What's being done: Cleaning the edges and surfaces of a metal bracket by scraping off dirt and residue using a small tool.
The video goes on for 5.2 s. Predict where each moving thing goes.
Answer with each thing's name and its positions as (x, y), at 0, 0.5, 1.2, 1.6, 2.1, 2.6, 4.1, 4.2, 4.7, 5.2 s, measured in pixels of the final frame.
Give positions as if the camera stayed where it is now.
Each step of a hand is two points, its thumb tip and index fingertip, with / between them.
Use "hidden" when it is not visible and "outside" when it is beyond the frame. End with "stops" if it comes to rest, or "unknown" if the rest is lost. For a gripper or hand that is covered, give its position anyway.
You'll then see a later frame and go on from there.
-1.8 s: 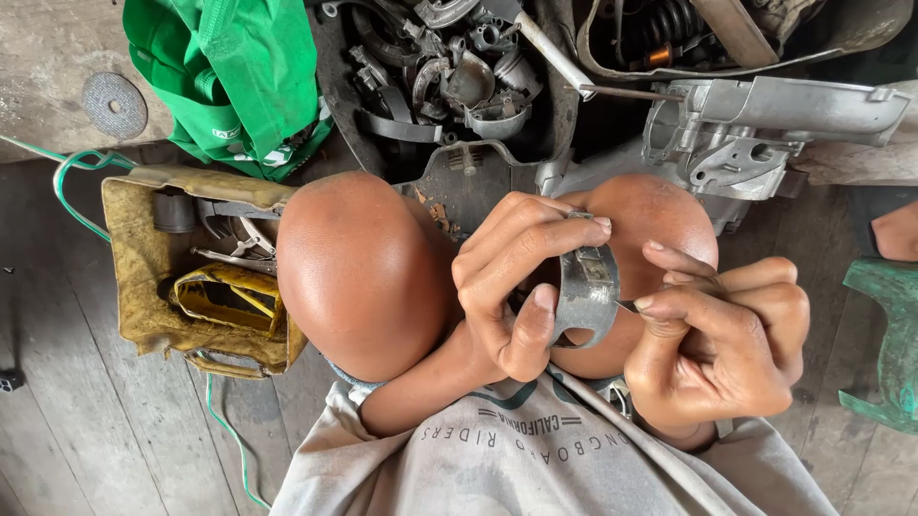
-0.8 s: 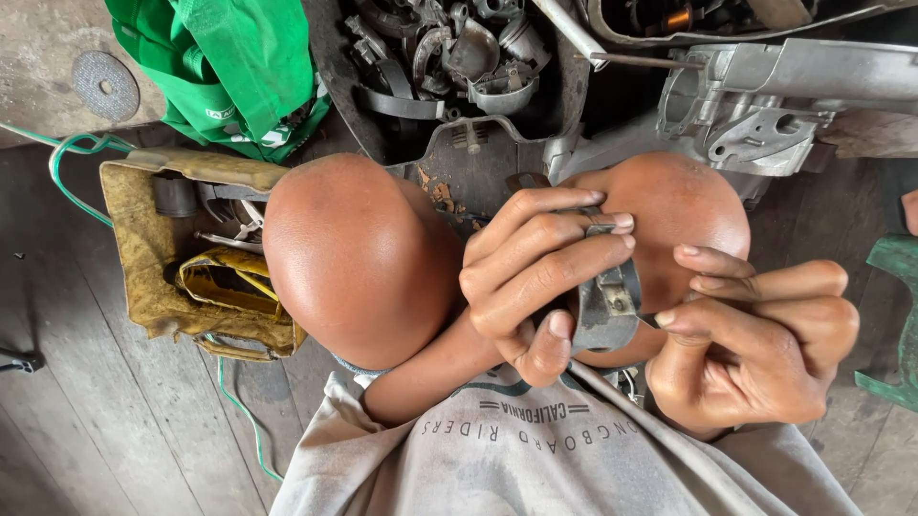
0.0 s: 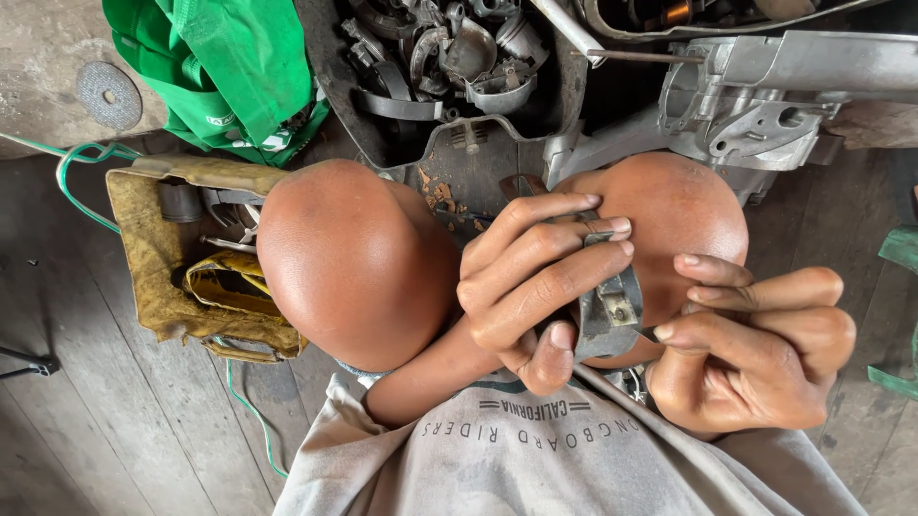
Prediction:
curved slotted metal bracket: (607, 308) (605, 305) (606, 301) (610, 303) (613, 306) (617, 307) (622, 292) (623, 292) (620, 291) (627, 287)
left hand: (578, 336)/(625, 248) (575, 337)/(624, 244) (577, 330)/(626, 241) (582, 332)/(630, 243) (584, 335)/(630, 245) (587, 337)/(632, 250) (592, 311)/(631, 227) (595, 310)/(632, 228) (592, 309)/(627, 229) (599, 301)/(632, 221)
right hand: (696, 290)/(675, 317) (695, 285)/(682, 306) (698, 280)/(682, 306) (689, 299)/(678, 327) (681, 309)/(670, 334) (696, 284)/(681, 310) (710, 287)/(687, 317) (711, 285)/(688, 315) (712, 274)/(686, 312) (714, 289)/(685, 318)

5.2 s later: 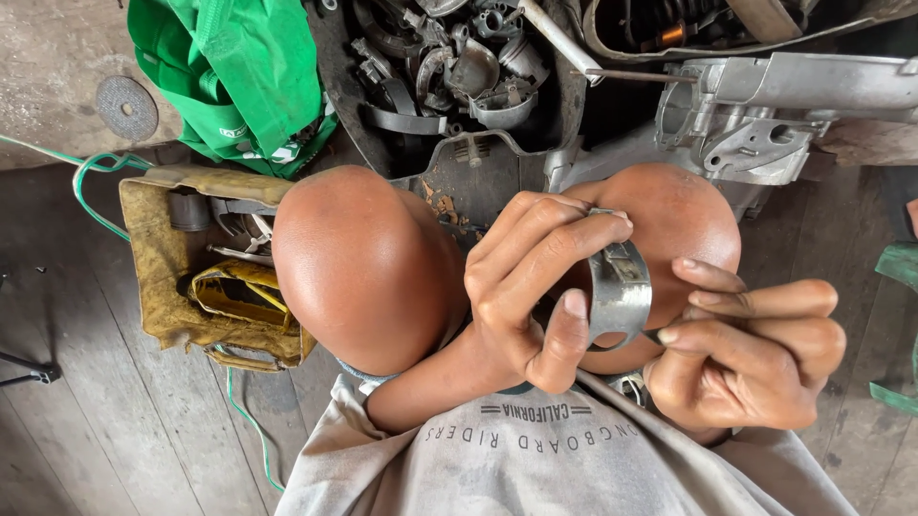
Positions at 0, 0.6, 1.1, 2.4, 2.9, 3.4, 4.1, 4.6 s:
curved slotted metal bracket: (618, 288) (619, 283) (579, 356) (355, 443) (309, 362) (361, 321) (445, 311) (471, 317)
small flat scraper blade: (650, 334) (648, 333) (757, 291) hidden hidden hidden hidden hidden
thin curved metal strip: hidden hidden hidden hidden hidden hidden (526, 328) (571, 305)
left hand: (591, 301)/(623, 226) (591, 287)/(623, 220) (537, 388)/(613, 289) (312, 461)/(376, 387) (326, 334)/(305, 289) (266, 406)/(318, 232) (383, 408)/(416, 255) (420, 381)/(390, 296)
right hand: (707, 293)/(679, 321) (706, 287)/(681, 325) (775, 264)/(791, 277) (494, 202)/(498, 194) (497, 190)/(496, 185) (493, 204)/(483, 207) (564, 316)/(543, 297) (620, 280)/(589, 260)

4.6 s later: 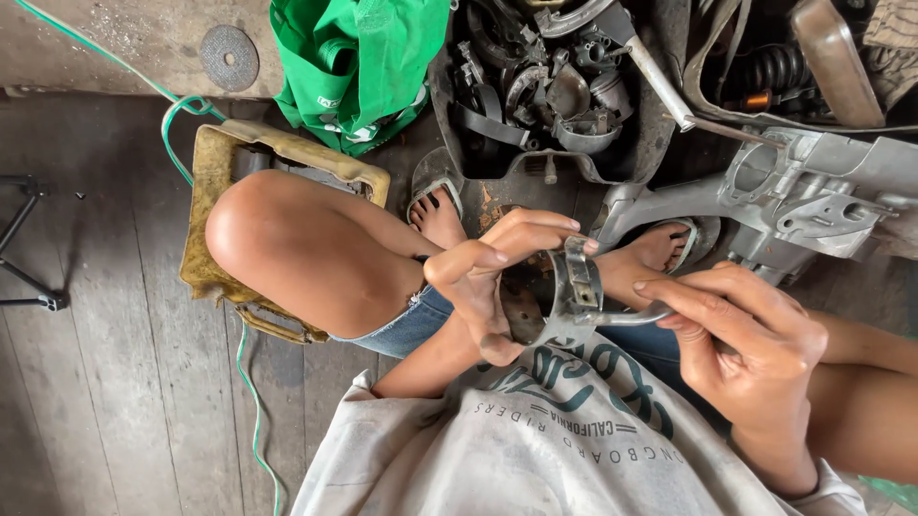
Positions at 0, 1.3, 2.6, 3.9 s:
curved slotted metal bracket: (568, 294) (544, 331) (549, 272) (484, 220)
thin curved metal strip: (631, 317) (666, 274) (562, 161) hidden
left hand: (504, 344)/(494, 260) (474, 406)/(516, 314) (488, 276)/(505, 188) (448, 217)/(430, 148)
right hand: (682, 303)/(661, 276) (698, 296)/(705, 286) (603, 205)/(602, 184) (566, 196)/(568, 185)

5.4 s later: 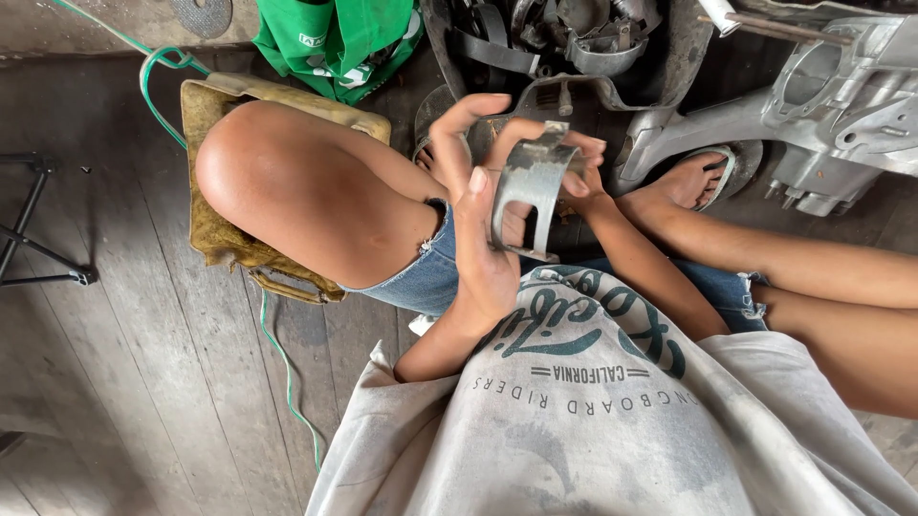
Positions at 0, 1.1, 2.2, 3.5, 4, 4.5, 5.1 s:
curved slotted metal bracket: (531, 189) (523, 183) (626, 183) (651, 203) (693, 207) (707, 209) (697, 215)
small flat scraper blade: hidden hidden hidden (715, 261) (764, 206) (832, 202) (854, 262)
left hand: (485, 172)/(500, 105) (442, 159)/(492, 120) (490, 235)/(457, 164) (630, 180)/(629, 76) (674, 247)/(651, 88) (720, 367)/(655, 93) (720, 387)/(652, 142)
right hand: (474, 131)/(474, 130) (580, 144)/(576, 134) (623, 303)/(655, 286) (747, 304)/(756, 282) (780, 238)/(807, 232) (875, 231)/(879, 234) (829, 286)/(860, 239)

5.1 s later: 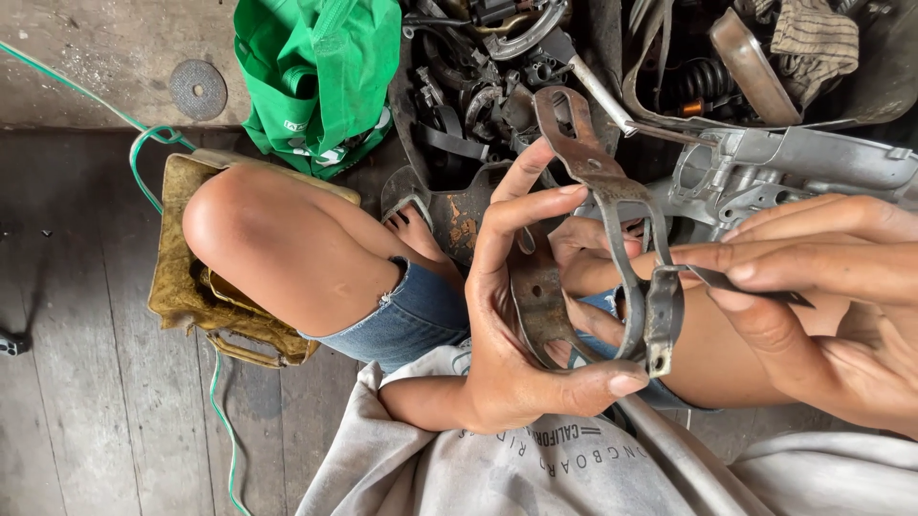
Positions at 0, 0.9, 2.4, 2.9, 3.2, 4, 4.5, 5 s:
curved slotted metal bracket: (610, 244) (611, 238) (597, 241) (571, 225) (581, 224) (581, 224) (584, 228) (577, 223)
small flat scraper blade: (732, 282) (703, 258) (672, 256) (659, 250) (655, 225) (653, 226) (654, 239) (635, 230)
left hand: (636, 373)/(576, 191) (624, 357)/(551, 218) (615, 372)/(544, 321) (574, 323)/(522, 284) (583, 320)/(531, 278) (582, 334)/(510, 299) (594, 350)/(508, 297) (576, 320)/(510, 273)
right hand: (719, 302)/(733, 265) (720, 270)/(739, 259) (701, 291)/(694, 264) (696, 269)/(686, 244) (694, 243)/(697, 237) (680, 238)/(683, 240) (672, 254)/(704, 257) (668, 250)/(681, 238)

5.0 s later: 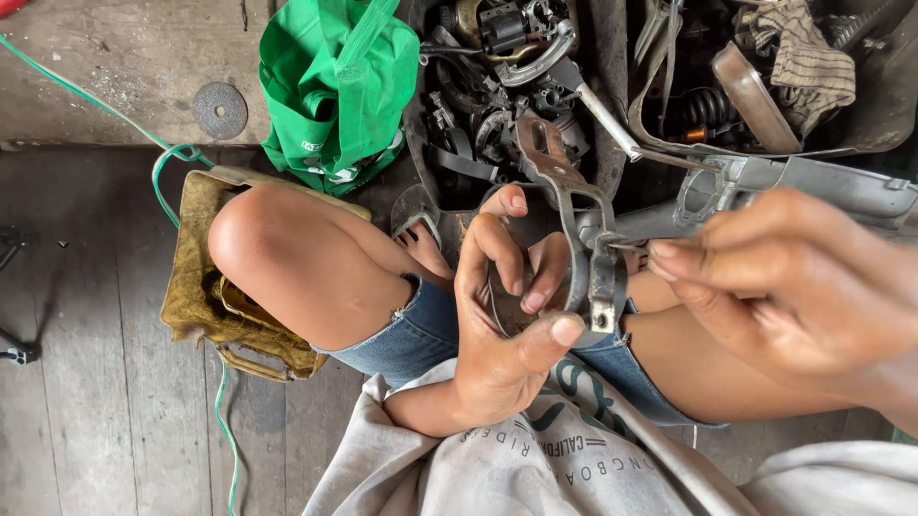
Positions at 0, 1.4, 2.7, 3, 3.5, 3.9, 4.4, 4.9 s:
curved slotted metal bracket: (577, 236) (579, 242) (575, 242) (580, 246) (575, 247) (587, 252) (574, 248) (577, 251)
small flat scraper blade: (631, 245) (625, 254) (617, 252) (617, 255) (619, 251) (626, 271) (621, 254) (622, 270)
left hand: (575, 327)/(513, 282) (582, 345)/(518, 266) (574, 334)/(514, 262) (576, 341)/(519, 268) (568, 340)/(513, 269) (588, 364)/(525, 275) (571, 340)/(514, 269) (569, 351)/(514, 271)
right hand: (663, 265)/(674, 253) (658, 262)/(671, 272) (653, 247)/(652, 259) (651, 267)/(660, 276) (667, 254)/(648, 262) (657, 290)/(665, 285) (652, 271)/(660, 270) (660, 292)/(669, 295)

